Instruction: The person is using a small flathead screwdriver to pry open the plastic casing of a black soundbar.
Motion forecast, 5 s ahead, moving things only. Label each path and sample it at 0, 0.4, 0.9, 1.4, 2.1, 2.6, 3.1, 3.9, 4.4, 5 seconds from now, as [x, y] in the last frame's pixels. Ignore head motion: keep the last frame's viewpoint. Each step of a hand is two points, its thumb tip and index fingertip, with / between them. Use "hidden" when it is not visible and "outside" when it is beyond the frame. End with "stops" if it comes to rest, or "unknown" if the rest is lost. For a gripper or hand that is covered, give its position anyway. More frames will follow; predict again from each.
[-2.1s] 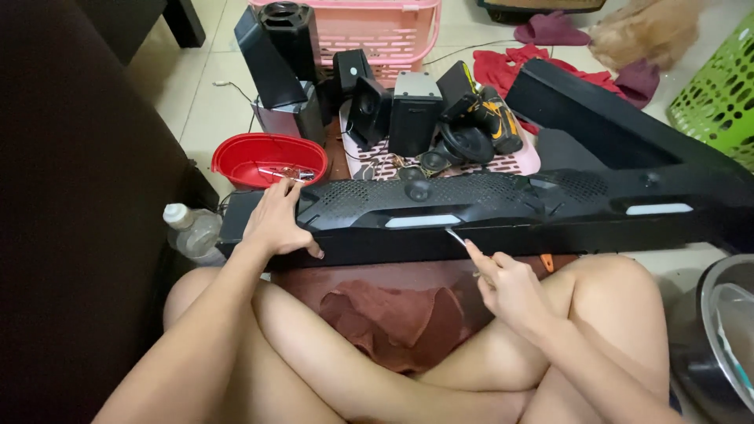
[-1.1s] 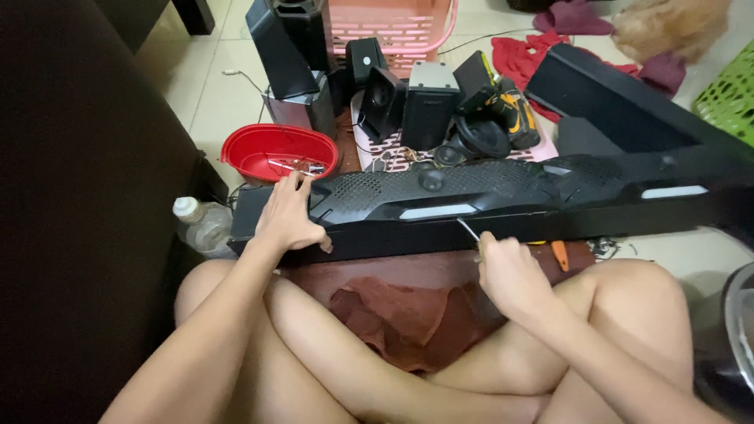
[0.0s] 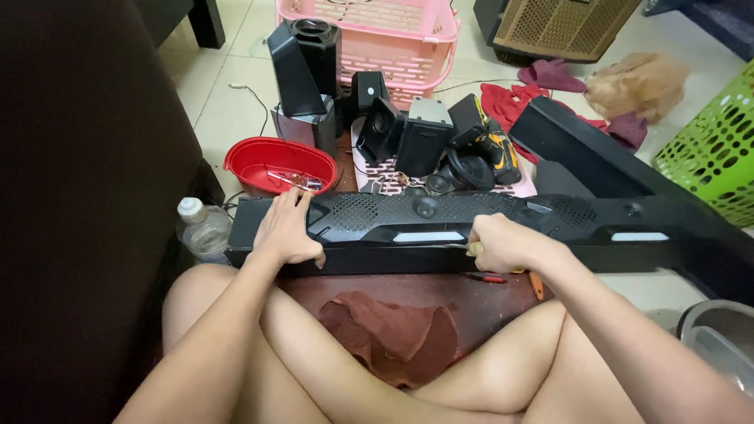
small flathead screwdriver with yellow handle: [472, 249] [477, 253] [470, 259] [469, 270] [442, 291] [478, 287] [470, 260] [465, 274] [464, 255] [502, 337]
long black soundbar with silver accents: [507, 212] [498, 216] [498, 223] [500, 238] [490, 241] [501, 243] [502, 225] [498, 244] [482, 255] [508, 241]
right hand: [484, 262]/[477, 259] [482, 270]/[481, 264] [478, 274]/[478, 263] [482, 296]/[487, 292] [423, 301]/[438, 303] [463, 309]/[470, 298] [470, 283]/[496, 291] [468, 312]/[479, 309] [486, 266]/[494, 264] [504, 362]/[504, 353]

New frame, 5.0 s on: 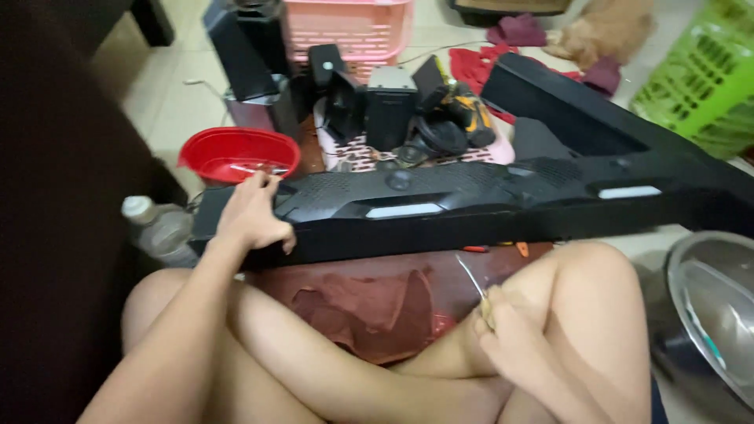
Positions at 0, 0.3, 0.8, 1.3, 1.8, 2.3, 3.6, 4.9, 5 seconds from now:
small flathead screwdriver with yellow handle: [482, 298] [413, 278] [384, 274] [387, 268] [385, 272] [423, 268] [412, 262] [410, 226] [417, 225]
long black soundbar with silver accents: [477, 203] [469, 213] [445, 205] [451, 207] [443, 207] [450, 209] [449, 205] [456, 194] [460, 186]
left hand: [290, 246]/[279, 194] [289, 255]/[275, 206] [295, 256]/[277, 192] [294, 257]/[280, 192] [291, 259]/[280, 193] [293, 261]/[282, 194] [290, 259]/[281, 194] [296, 273]/[273, 191] [283, 283]/[271, 191]
right hand: [486, 322]/[486, 313] [413, 292]/[404, 277] [374, 281]/[382, 266] [386, 280]/[387, 263] [381, 281]/[383, 265] [417, 278]/[419, 260] [401, 268]/[407, 255] [427, 237]/[428, 248] [433, 234]/[428, 243]

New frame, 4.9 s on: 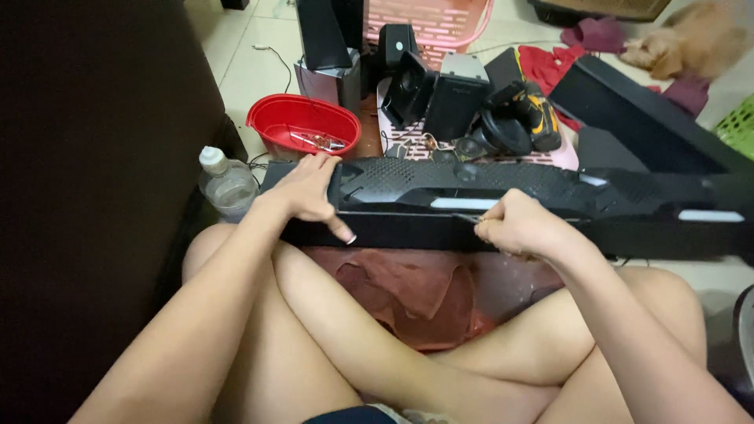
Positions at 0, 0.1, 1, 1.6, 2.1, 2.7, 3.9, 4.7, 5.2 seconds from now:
small flathead screwdriver with yellow handle: [474, 219] [481, 219] [383, 245] [377, 247] [407, 239] [402, 220] [386, 224] [415, 226] [418, 230]
long black soundbar with silver accents: [530, 194] [535, 187] [500, 203] [483, 208] [494, 203] [488, 203] [482, 210] [500, 208] [490, 207]
left hand: [351, 245]/[338, 161] [335, 252]/[337, 160] [333, 224]/[333, 160] [331, 222]/[335, 165] [332, 219]/[336, 166] [325, 221]/[329, 161] stops
right hand: [490, 234]/[487, 245] [497, 232]/[489, 240] [376, 253]/[384, 239] [370, 255]/[380, 239] [398, 245]/[406, 236] [391, 225]/[412, 233] [387, 218]/[386, 232] [400, 225]/[412, 237] [401, 226]/[404, 240]

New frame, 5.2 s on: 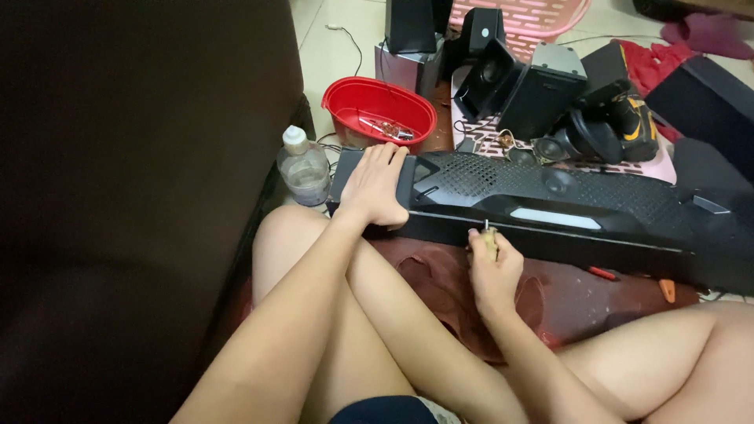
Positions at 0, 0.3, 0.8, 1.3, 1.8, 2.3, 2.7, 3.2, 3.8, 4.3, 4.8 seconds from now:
small flathead screwdriver with yellow handle: [489, 237] [487, 236] [480, 231] [480, 222] [480, 231] [596, 281] [565, 272] [546, 268] [555, 247] [557, 263] [519, 260]
long black soundbar with silver accents: [577, 224] [574, 223] [575, 222] [594, 220] [599, 222] [611, 229] [615, 227] [606, 227] [612, 226] [613, 227] [601, 225]
right hand: [472, 230]/[472, 245] [470, 230]/[471, 248] [477, 220]/[481, 227] [475, 214]/[476, 220] [474, 223]/[482, 232] [577, 293]/[586, 297] [554, 282]/[559, 284] [539, 281]/[541, 289] [558, 275]/[562, 288] [556, 284]/[558, 289] [516, 274]/[515, 280]

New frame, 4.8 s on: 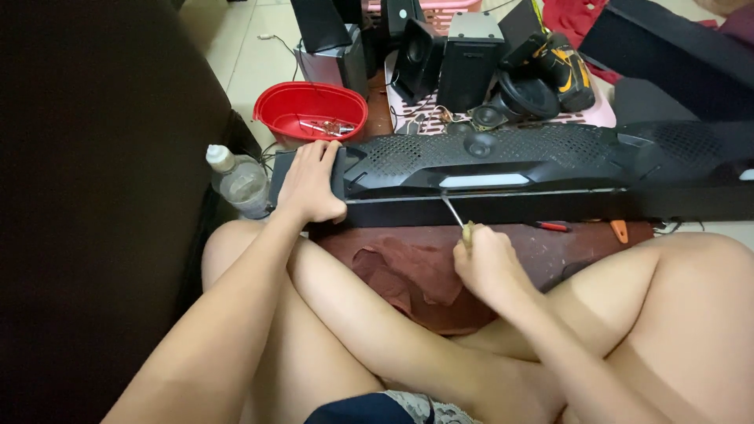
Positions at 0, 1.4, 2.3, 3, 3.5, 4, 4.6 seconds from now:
small flathead screwdriver with yellow handle: [464, 228] [479, 200] [548, 219] [541, 217] [541, 213] [532, 231] [494, 273]
long black soundbar with silver accents: [536, 177] [557, 164] [556, 177] [550, 174] [562, 175] [556, 174] [583, 174]
left hand: [338, 221]/[336, 146] [335, 220]/[330, 148] [335, 221]/[334, 148] [335, 220]/[332, 149] [338, 214]/[332, 149] [335, 215]/[330, 145] [424, 177]/[416, 107]
right hand: [462, 242]/[466, 248] [472, 197]/[483, 197] [542, 230]/[546, 230] [540, 204]/[526, 216] [536, 203]/[529, 216] [527, 216]/[516, 241] [482, 266]/[479, 275]

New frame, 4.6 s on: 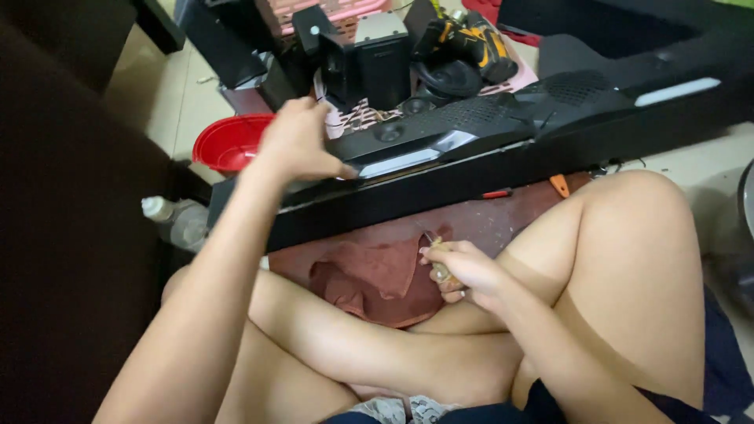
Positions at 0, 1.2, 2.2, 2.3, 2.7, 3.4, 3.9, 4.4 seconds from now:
small flathead screwdriver with yellow handle: [438, 253] [430, 253] [426, 243] stops
long black soundbar with silver accents: [483, 141] [515, 144] [456, 140] [456, 140] [436, 150] [440, 149] [445, 147] [447, 148]
left hand: [348, 179]/[326, 117] [428, 176]/[414, 128] [238, 177]/[240, 188] [258, 197]/[240, 193] [273, 220]/[208, 168] [275, 223]/[215, 171] stops
right hand: [424, 249]/[425, 259] [423, 263]/[420, 265] [426, 218]/[429, 166] [430, 187]/[433, 123] [468, 178]/[437, 99] [462, 178]/[431, 99] stops

